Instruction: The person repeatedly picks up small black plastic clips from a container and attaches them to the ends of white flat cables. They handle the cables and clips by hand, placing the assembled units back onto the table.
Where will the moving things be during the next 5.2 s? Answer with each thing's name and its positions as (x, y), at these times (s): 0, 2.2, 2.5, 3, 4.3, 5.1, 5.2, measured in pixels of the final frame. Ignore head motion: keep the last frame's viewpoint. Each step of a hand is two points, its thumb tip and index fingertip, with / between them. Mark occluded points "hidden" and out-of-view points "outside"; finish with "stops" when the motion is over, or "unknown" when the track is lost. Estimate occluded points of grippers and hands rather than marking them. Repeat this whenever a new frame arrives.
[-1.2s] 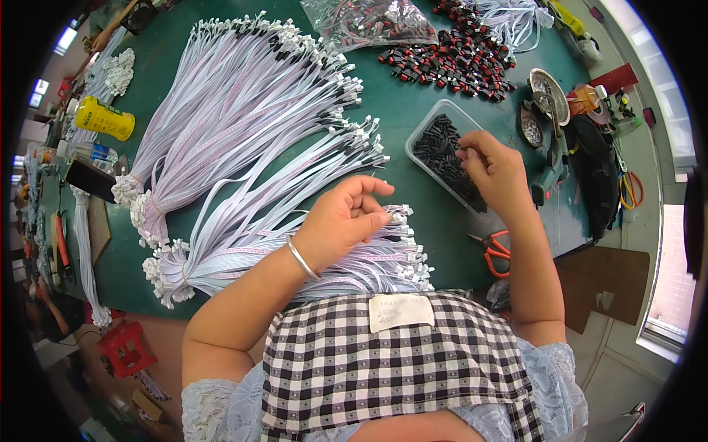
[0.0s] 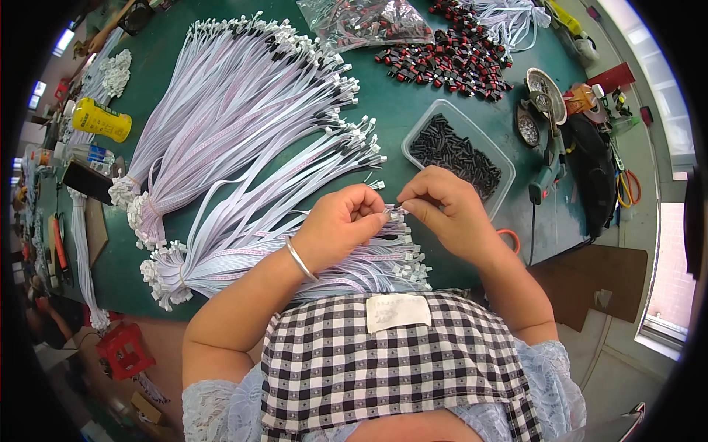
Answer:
white flat cable: (285, 233) (285, 236) (284, 235) (274, 191) (255, 200) (259, 185) hidden
small black plastic sleeve: (398, 206) (387, 206) (383, 213) (380, 154) (357, 173) (351, 160) hidden
left hand: (384, 221)/(381, 215) (380, 222)/(379, 206) (382, 223)/(378, 215) (376, 167)/(372, 156) (290, 211)/(304, 205) (330, 191)/(342, 188) (354, 191)/(363, 187)
right hand: (409, 206)/(405, 199) (399, 213)/(399, 205) (396, 214)/(397, 203) (421, 174)/(425, 164) (381, 186)/(376, 185) (376, 260)/(361, 244) (374, 258)/(361, 244)

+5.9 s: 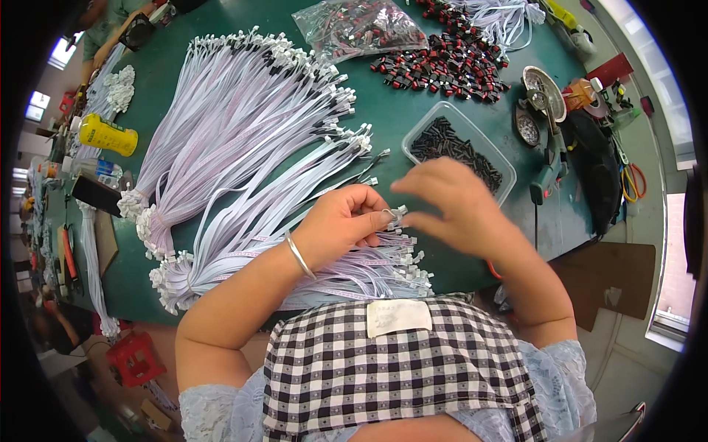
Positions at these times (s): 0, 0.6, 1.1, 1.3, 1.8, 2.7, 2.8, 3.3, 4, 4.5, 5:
small black plastic sleeve: hidden hidden hidden hidden (449, 153) (395, 223) (393, 219) (388, 219) (395, 216) (394, 221) (393, 222)
left hand: (388, 218)/(384, 215) (388, 229)/(386, 223) (388, 224)/(387, 224) (385, 234)/(384, 230) (378, 229)/(381, 226) (381, 230)/(382, 231) (381, 225)/(381, 226) (377, 222)/(379, 224) (377, 226)/(373, 234) (380, 222)/(373, 229) (382, 221)/(374, 227)
right hand: (413, 207)/(410, 186) (441, 156)/(441, 154) (457, 156)/(460, 153) (456, 159)/(457, 154) (451, 156)/(454, 150) (402, 230)/(398, 223) (395, 227)/(391, 220) (391, 223)/(390, 213) (400, 217)/(399, 211) (398, 223)/(398, 215) (398, 227)/(399, 219)

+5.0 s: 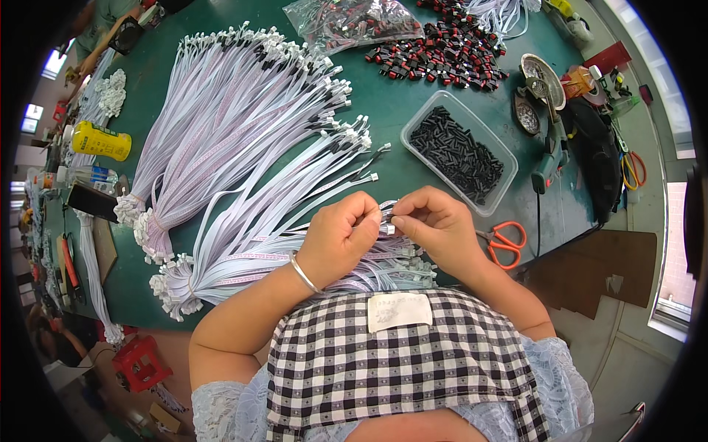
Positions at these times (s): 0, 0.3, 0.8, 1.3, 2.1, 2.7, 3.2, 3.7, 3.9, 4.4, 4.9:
white flat cable: (283, 242) (284, 241) (284, 243) (281, 245) (273, 237) (264, 219) (260, 219) hidden hidden hidden hidden
small black plastic sleeve: (391, 218) (392, 215) (393, 222) (384, 229) (387, 200) (354, 170) (354, 170) (354, 170) (354, 170) hidden hidden
left hand: (379, 217)/(371, 223) (380, 219)/(374, 221) (380, 230)/(379, 218) (376, 242)/(379, 207) (372, 207)/(374, 197) (332, 180)/(334, 179) (341, 205)/(340, 193) (322, 211)/(323, 210) (321, 212)/(321, 212) (380, 208)/(377, 199) (376, 211)/(376, 203)
right hand: (396, 222)/(396, 214) (397, 217)/(398, 210) (399, 223)/(397, 218) (398, 231)/(395, 229) (400, 199)/(403, 191) (425, 148)/(423, 138) (457, 161)/(457, 155) (458, 155)/(464, 151) (458, 156)/(467, 154) (453, 214)/(453, 208) (433, 296)/(428, 295)

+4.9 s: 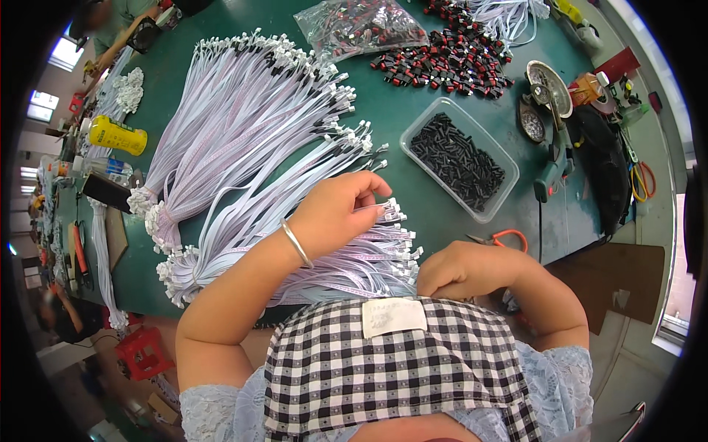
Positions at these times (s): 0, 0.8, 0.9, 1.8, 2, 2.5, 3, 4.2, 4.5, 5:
left hand: (378, 215)/(379, 208) (382, 225)/(376, 215) (384, 222)/(379, 213) (376, 208)/(372, 202) (379, 208)/(376, 205) (375, 204)/(375, 207) (367, 198)/(369, 200) (368, 198)/(369, 201) (369, 199)/(369, 202) (365, 213)/(368, 205)
right hand: (432, 302)/(426, 301) (392, 199)/(390, 190) (395, 193)/(394, 184) (398, 214)/(396, 205) (393, 211)/(390, 202) (395, 198)/(394, 187) (396, 197)/(391, 188) (388, 201)/(387, 193) (387, 203)/(386, 195) (388, 206)/(384, 199)

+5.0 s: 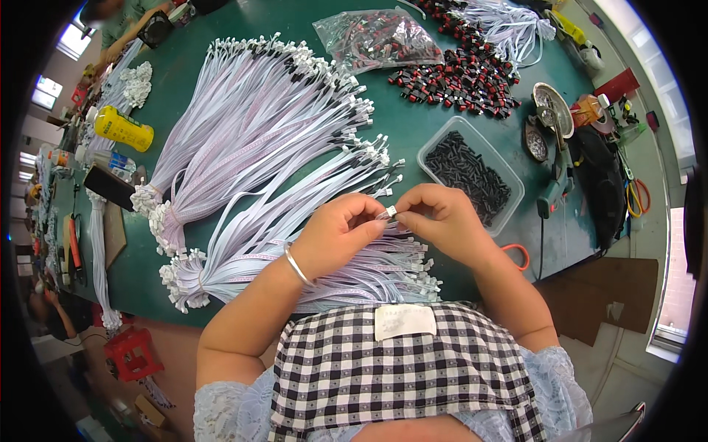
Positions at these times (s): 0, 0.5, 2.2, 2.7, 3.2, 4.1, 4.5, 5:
white flat cable: (288, 244) (286, 244) (292, 217) hidden hidden hidden hidden hidden
small black plastic sleeve: (394, 218) (379, 226) hidden hidden hidden hidden hidden hidden
small black plastic sleeve: hidden hidden (465, 173) (438, 192) (402, 215) (398, 209) (396, 214) (393, 217)
left hand: (378, 224)/(381, 217) (372, 223)/(371, 207) (369, 232)/(374, 224) (390, 242)/(390, 232) (389, 237)/(388, 231) (384, 230)/(380, 225) stops
right hand: (402, 219)/(398, 212) (386, 224)/(384, 221) (473, 174)/(471, 170) (441, 257)/(443, 254) (412, 219)/(408, 210) (404, 210)/(401, 202) (402, 215)/(398, 209) (402, 218)/(399, 212)

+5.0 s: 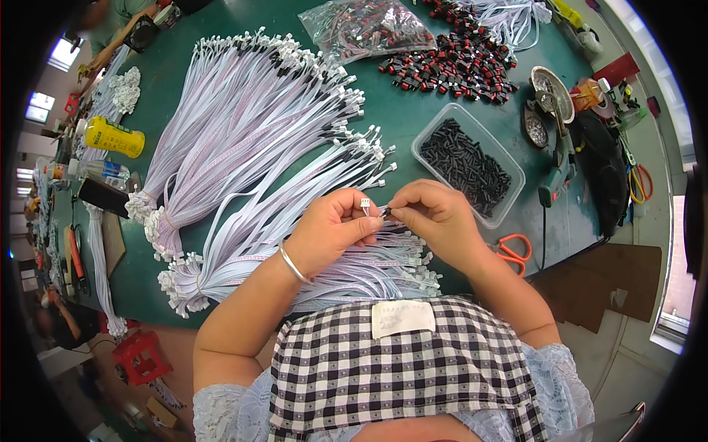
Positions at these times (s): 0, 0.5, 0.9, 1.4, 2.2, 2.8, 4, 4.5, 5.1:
white flat cable: (282, 243) (281, 245) (278, 244) (278, 245) (298, 240) hidden hidden hidden hidden
left hand: (378, 223)/(375, 217) (378, 224)/(373, 219) (366, 228)/(370, 206) (368, 228)/(372, 194) (378, 205)/(377, 198) (377, 221)/(368, 210) (369, 196)/(360, 193) (366, 188)/(361, 186) (363, 190)/(357, 189)
right hand: (397, 212)/(394, 206) (395, 219)/(393, 212) (392, 217)/(392, 212) (394, 221)/(398, 190) (482, 172)/(478, 156) (475, 160)/(477, 156) (462, 271)/(455, 264) (459, 258)/(455, 253) (456, 257)/(457, 251)

